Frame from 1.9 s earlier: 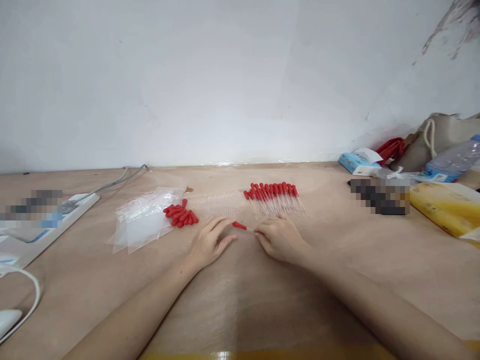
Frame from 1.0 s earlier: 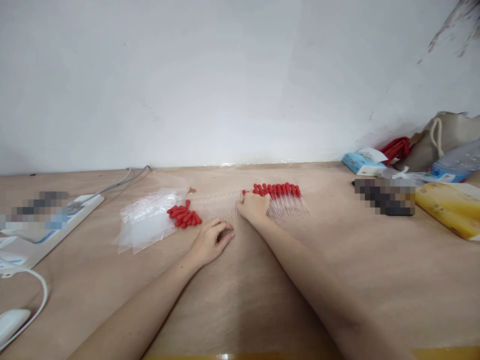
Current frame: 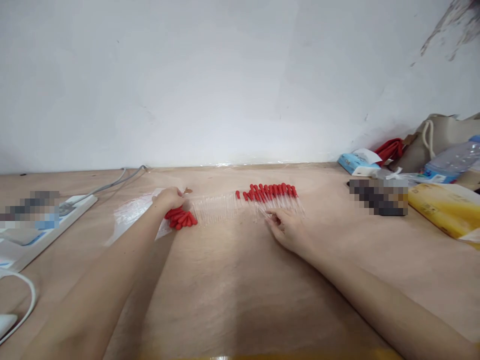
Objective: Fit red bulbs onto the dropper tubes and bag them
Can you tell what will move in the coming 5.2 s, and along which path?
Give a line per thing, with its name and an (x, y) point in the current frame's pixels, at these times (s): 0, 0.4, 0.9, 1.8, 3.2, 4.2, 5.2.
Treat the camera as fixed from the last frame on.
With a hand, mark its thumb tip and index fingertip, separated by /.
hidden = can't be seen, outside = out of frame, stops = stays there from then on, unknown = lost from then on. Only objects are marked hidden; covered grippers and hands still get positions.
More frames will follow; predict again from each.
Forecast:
red rubber bulb: hidden (220, 217) (231, 232) (233, 243) hidden hidden hidden
clear dropper tube: (262, 211) (257, 223) (249, 232) (247, 240) hidden hidden hidden
clear dropper tube: hidden hidden hidden hidden hidden (250, 198) (258, 220)
left hand: (186, 200)/(182, 197) (221, 217)/(217, 216) (235, 236)/(233, 230) (240, 246)/(242, 247) (183, 203)/(182, 202) (199, 223)/(190, 220) (219, 235)/(227, 233)
right hand: (269, 219)/(266, 215) (268, 227)/(263, 227) (260, 235)/(256, 237) (256, 238)/(256, 244) (242, 200)/(247, 203) (253, 207)/(253, 211) (270, 226)/(263, 223)

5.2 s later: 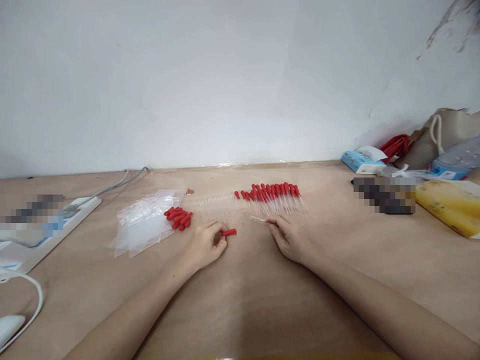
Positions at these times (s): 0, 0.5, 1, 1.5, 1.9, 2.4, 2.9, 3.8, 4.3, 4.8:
red rubber bulb: (229, 232) (235, 233) (226, 229) (198, 213) stops
clear dropper tube: (260, 220) (257, 228) (257, 230) (257, 230) (254, 233) (252, 237) (252, 243) (260, 210) hidden hidden
red rubber bulb: hidden hidden hidden hidden (237, 234) (236, 238) (238, 246) (250, 200) hidden hidden
left hand: (221, 236)/(229, 234) (231, 239)/(237, 234) (220, 229)/(228, 224) (196, 211)/(199, 201) (240, 238)/(244, 236) (242, 241)/(244, 240) (244, 249)/(246, 248) (199, 220)/(197, 216) (195, 218)/(189, 216) (194, 218)/(189, 220)
right hand: (273, 226)/(265, 223) (269, 232)/(264, 234) (269, 233)/(264, 235) (269, 233)/(264, 234) (267, 236)/(262, 235) (265, 239)/(259, 239) (263, 241)/(263, 246) (266, 217)/(269, 225) (253, 203)/(256, 208) (236, 206)/(241, 210)

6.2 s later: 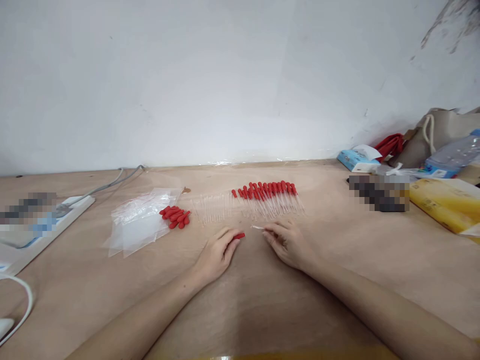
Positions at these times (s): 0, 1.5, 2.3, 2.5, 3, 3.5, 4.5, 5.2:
red rubber bulb: (239, 236) (237, 248) (243, 187) (238, 189) hidden hidden hidden hidden
clear dropper tube: (259, 228) (251, 247) (251, 198) hidden hidden hidden hidden hidden
clear dropper tube: hidden hidden hidden hidden hidden hidden (264, 217) (250, 233)
left hand: (237, 240)/(244, 233) (243, 250)/(246, 251) (227, 233)/(229, 231) (227, 234)/(230, 232) (227, 234)/(229, 232) (224, 229)/(223, 227) (189, 208)/(185, 208) (237, 236)/(240, 234)
right hand: (268, 233)/(262, 232) (259, 247)/(257, 250) (254, 203)/(255, 210) (244, 200)/(246, 206) (234, 201)/(240, 205) (230, 204)/(234, 207) (269, 228)/(274, 234) (261, 239)/(255, 236)

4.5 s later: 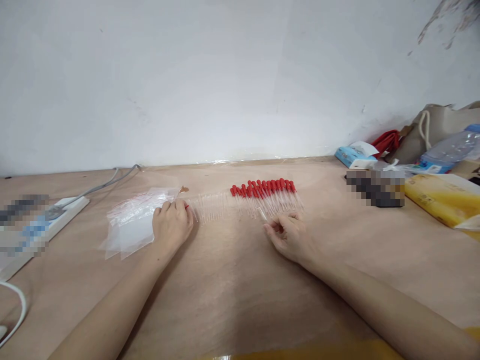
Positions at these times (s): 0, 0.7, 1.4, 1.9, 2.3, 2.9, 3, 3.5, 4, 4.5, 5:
red rubber bulb: hidden (235, 232) (237, 243) (236, 246) (236, 248) (243, 211) (251, 196) hidden hidden hidden hidden
clear dropper tube: (263, 215) (250, 232) (251, 240) (251, 242) (249, 245) (256, 220) (260, 206) hidden hidden hidden hidden
clear dropper tube: hidden hidden hidden hidden hidden hidden hidden hidden hidden (244, 197) (276, 211)
left hand: (187, 207)/(183, 208) (236, 235)/(240, 233) (241, 244)/(246, 248) (244, 248)/(246, 250) (244, 251)/(246, 253) (233, 236)/(234, 220) (233, 236)/(235, 220) (235, 239)/(238, 237) (208, 215)/(206, 217) (173, 217)/(174, 219) (172, 215)/(172, 221)
right hand: (269, 226)/(273, 232) (261, 237)/(254, 234) (262, 239)/(254, 238) (261, 240)/(258, 243) (255, 243)/(257, 250) (264, 224)/(261, 230) (262, 211)/(262, 219) (243, 199)/(247, 206) (228, 201)/(231, 203) (245, 198)/(246, 202) (278, 214)/(279, 218)

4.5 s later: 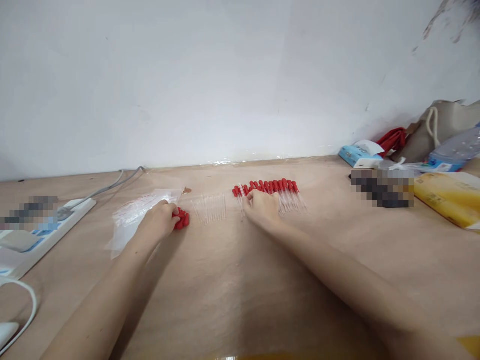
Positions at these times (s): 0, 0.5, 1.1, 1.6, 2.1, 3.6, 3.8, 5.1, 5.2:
red rubber bulb: hidden hidden (218, 215) (240, 234) (240, 242) hidden hidden hidden hidden
clear dropper tube: (246, 198) (279, 212) (270, 215) (256, 233) (254, 240) hidden hidden hidden hidden
pile of red rubber bulbs: (181, 218) (181, 218) (181, 218) (181, 218) (181, 218) (181, 218) (181, 218) (197, 207) (202, 206)
left hand: (177, 217)/(177, 220) (175, 216)/(175, 222) (218, 220)/(221, 214) (243, 239)/(246, 235) (244, 245)/(246, 245) (235, 239)/(236, 237) (234, 239)/(235, 237) (205, 203)/(205, 204) (211, 202)/(211, 203)
right hand: (247, 198)/(248, 203) (281, 215)/(282, 219) (278, 222)/(271, 218) (269, 236)/(259, 234) (266, 241)/(256, 240) (254, 196)/(254, 203) (251, 197)/(254, 201) (239, 204)/(242, 210) (249, 203)/(252, 211)

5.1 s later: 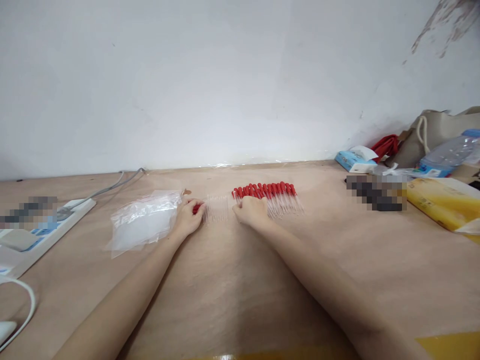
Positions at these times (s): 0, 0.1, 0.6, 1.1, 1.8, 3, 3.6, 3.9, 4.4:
red rubber bulb: hidden hidden hidden hidden (231, 237) (229, 249) (245, 217) (276, 184) hidden
clear dropper tube: hidden (244, 199) (270, 211) (268, 212) (250, 229) (243, 247) (257, 227) (284, 194) hidden
left hand: (204, 204)/(204, 205) (210, 204)/(210, 205) (204, 201)/(205, 201) (202, 213)/(202, 208) (229, 240)/(228, 237) (238, 252)/(240, 253) (226, 239)/(228, 223) (225, 239)/(228, 236) (217, 229)/(216, 229)
right hand: (238, 206)/(241, 212) (248, 205)/(250, 213) (271, 219)/(272, 220) (271, 219)/(267, 210) (260, 236)/(259, 237) (252, 244)/(251, 251) (263, 227)/(265, 236) (279, 194)/(283, 200) (264, 200)/(266, 203)

